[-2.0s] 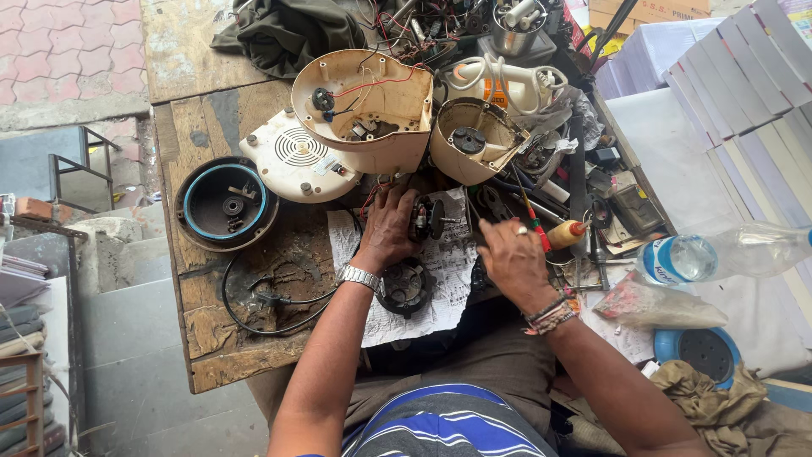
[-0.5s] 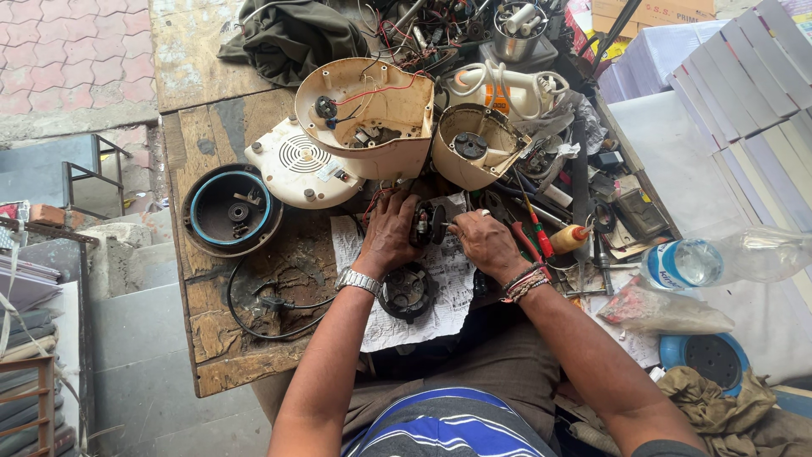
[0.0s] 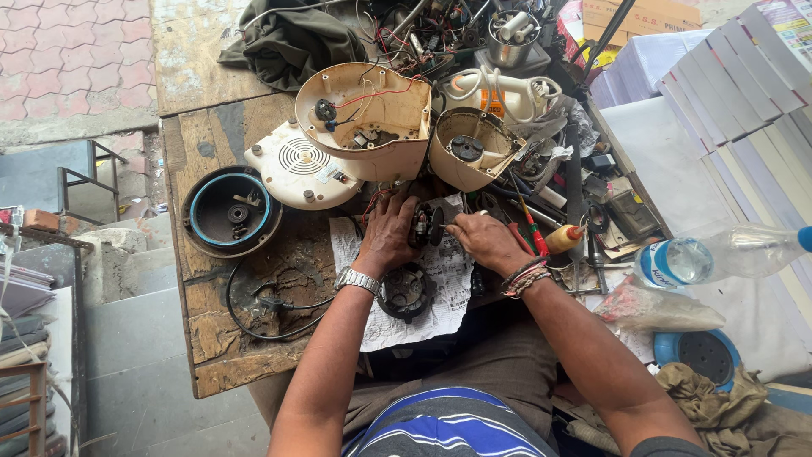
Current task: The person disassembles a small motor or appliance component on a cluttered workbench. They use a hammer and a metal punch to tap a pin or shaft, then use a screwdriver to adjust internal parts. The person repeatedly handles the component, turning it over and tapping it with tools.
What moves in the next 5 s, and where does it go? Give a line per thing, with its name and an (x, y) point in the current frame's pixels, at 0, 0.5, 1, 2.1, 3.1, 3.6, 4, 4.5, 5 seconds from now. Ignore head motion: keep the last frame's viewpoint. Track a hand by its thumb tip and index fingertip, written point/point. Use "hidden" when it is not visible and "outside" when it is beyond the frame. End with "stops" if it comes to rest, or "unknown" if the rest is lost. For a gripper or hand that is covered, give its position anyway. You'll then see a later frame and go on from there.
brown piece of sandpaper: hidden (489, 241) (490, 249) (449, 218) stops
right hand: (447, 229)/(464, 234) (483, 254)/(501, 215) (482, 245)/(494, 236) (469, 234)/(447, 221) (470, 235)/(451, 220) (460, 240)/(447, 222) (458, 243)/(452, 224) (455, 238)/(457, 222) (454, 240)/(450, 218)

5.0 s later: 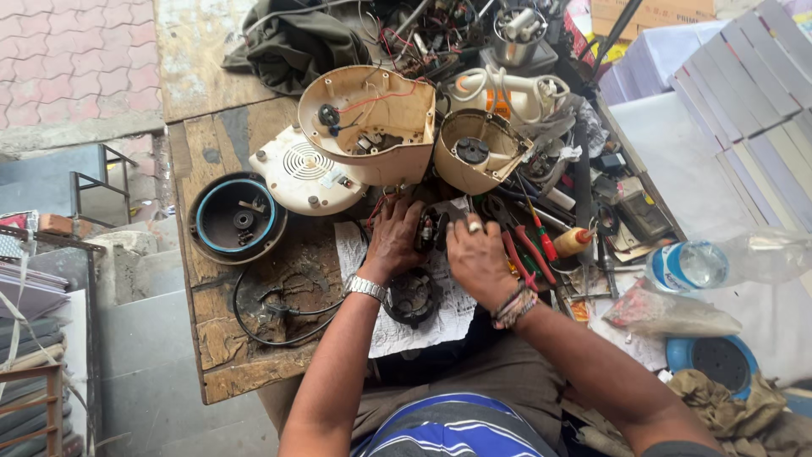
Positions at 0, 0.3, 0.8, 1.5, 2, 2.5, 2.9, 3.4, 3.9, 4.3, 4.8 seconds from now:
brown piece of sandpaper: (455, 216) (455, 217) (454, 214) (454, 214) (455, 211) (454, 214) (453, 212) (451, 213) (484, 223) (509, 232) (509, 232)
left hand: (422, 256)/(420, 201) (423, 251)/(421, 201) (420, 254)/(421, 205) (423, 250)/(420, 199) (421, 251)/(420, 202) (423, 249)/(419, 197) (420, 252)/(419, 198) (420, 252)/(418, 198) (422, 251)/(417, 198) (426, 254)/(422, 204) (416, 252)/(387, 197)
right hand: (459, 242)/(455, 219) (461, 241)/(457, 216) (460, 248)/(456, 227) (457, 247)/(452, 220) (461, 247)/(455, 222) (461, 244)/(453, 219) (464, 241)/(449, 219) (456, 244)/(449, 223) (475, 248)/(488, 206) (431, 263)/(458, 213) (436, 262)/(454, 216)

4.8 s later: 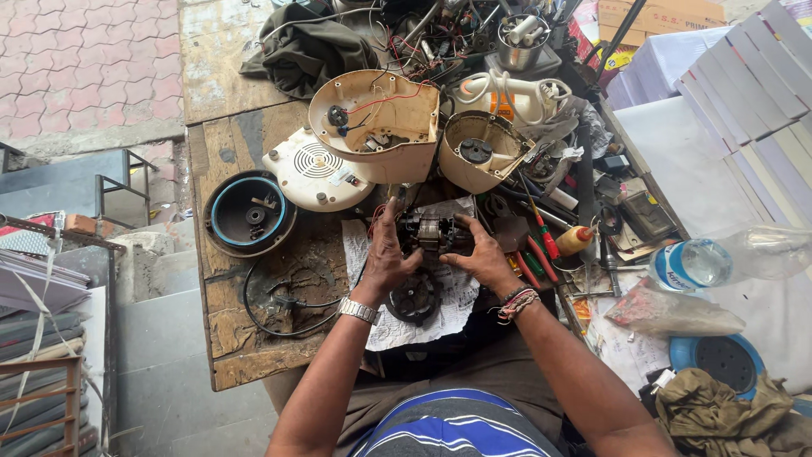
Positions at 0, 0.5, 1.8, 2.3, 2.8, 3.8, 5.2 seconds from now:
small electric motor with wires: (429, 232) (430, 232) (435, 237) (440, 233) (428, 224) (427, 223) (426, 215)
left hand: (420, 251)/(391, 196) (428, 253)/(411, 203) (425, 273)/(425, 216) (433, 267)/(430, 215) (427, 251)/(420, 201) (426, 250)/(418, 200) (424, 304)/(392, 258)
right hand: (440, 261)/(458, 217) (441, 263)/(456, 216) (431, 262)/(446, 224) (434, 260)/(453, 214) (439, 249)/(450, 207) (443, 247)/(440, 206) (477, 306)/(476, 292)

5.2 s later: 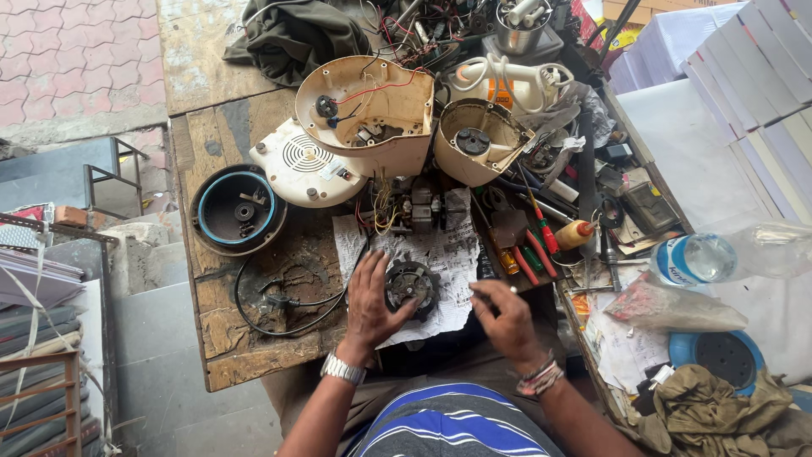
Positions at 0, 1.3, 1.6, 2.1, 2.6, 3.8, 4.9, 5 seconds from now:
round black motor end cover: (409, 288) (414, 269) (363, 270) (436, 260) (428, 262) (420, 274) (435, 262) (435, 262)
left hand: (417, 299)/(385, 253) (424, 288)/(406, 245) (375, 280)/(337, 247) (441, 278)/(422, 239) (416, 300)/(399, 260) (398, 306)/(391, 296) (415, 285)/(409, 285) (413, 285)/(401, 298)
right hand: (471, 300)/(471, 286) (483, 298)/(482, 282) (473, 312)/(472, 286) (456, 350)/(455, 321) (467, 312)/(469, 289) (437, 291)/(441, 259) (468, 300)/(469, 293) (465, 303)/(468, 304)

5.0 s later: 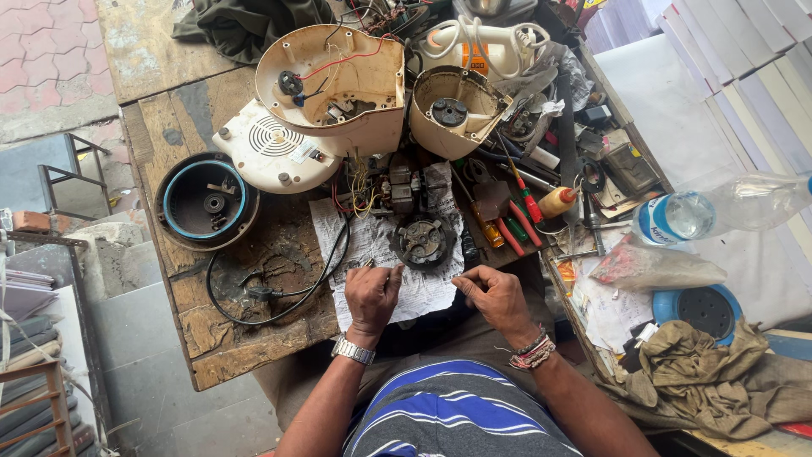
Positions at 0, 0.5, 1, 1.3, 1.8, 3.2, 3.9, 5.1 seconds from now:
small yellowish oil bottle with red nozzle: (557, 201) (557, 201) (557, 201) (557, 201) (557, 201) (576, 196) (611, 204) (607, 203)
left hand: (402, 268)/(391, 282) (384, 267)/(378, 248) (388, 269)/(380, 252) (390, 272)/(382, 254) (391, 272)/(384, 253) (392, 269)/(384, 253) (394, 271)/(386, 254) (395, 269)/(390, 255)
right hand: (456, 284)/(459, 284) (453, 285)/(449, 259) (479, 258)/(482, 263) (473, 247)/(470, 219) (499, 272)/(495, 255) (561, 197)/(588, 187) (603, 212)/(624, 209) (546, 207)/(555, 196)

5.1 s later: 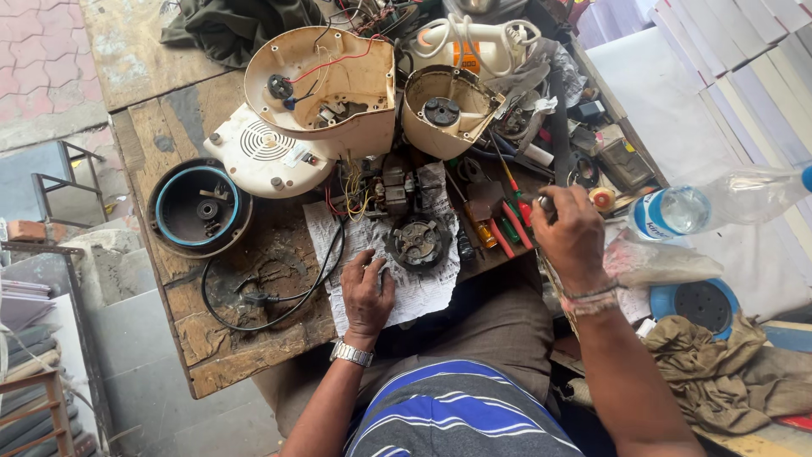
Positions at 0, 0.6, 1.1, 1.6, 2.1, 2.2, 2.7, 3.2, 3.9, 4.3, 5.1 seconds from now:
cylindrical steel punch: (546, 203) (443, 235) (425, 225) (440, 230) (436, 232) (436, 232) (443, 228) (475, 233) (424, 274) (430, 269) (388, 290)
left hand: (388, 272)/(383, 258) (387, 272)/(381, 256) (394, 277)/(395, 253) (394, 277)/(395, 253) (394, 277)/(397, 254) (395, 276)/(397, 253) (395, 277)/(398, 253) (395, 277)/(391, 254) (354, 321)/(350, 316) (352, 316)/(353, 312) (372, 274)/(368, 267)
right hand: (536, 204)/(545, 193) (451, 240)/(459, 223) (420, 237)/(422, 213) (439, 232)/(449, 218) (433, 238)/(441, 224) (432, 238)/(440, 225) (443, 233)/(455, 220) (494, 224)/(494, 228) (437, 286)/(433, 275) (444, 280)/(440, 267) (412, 311)/(396, 295)

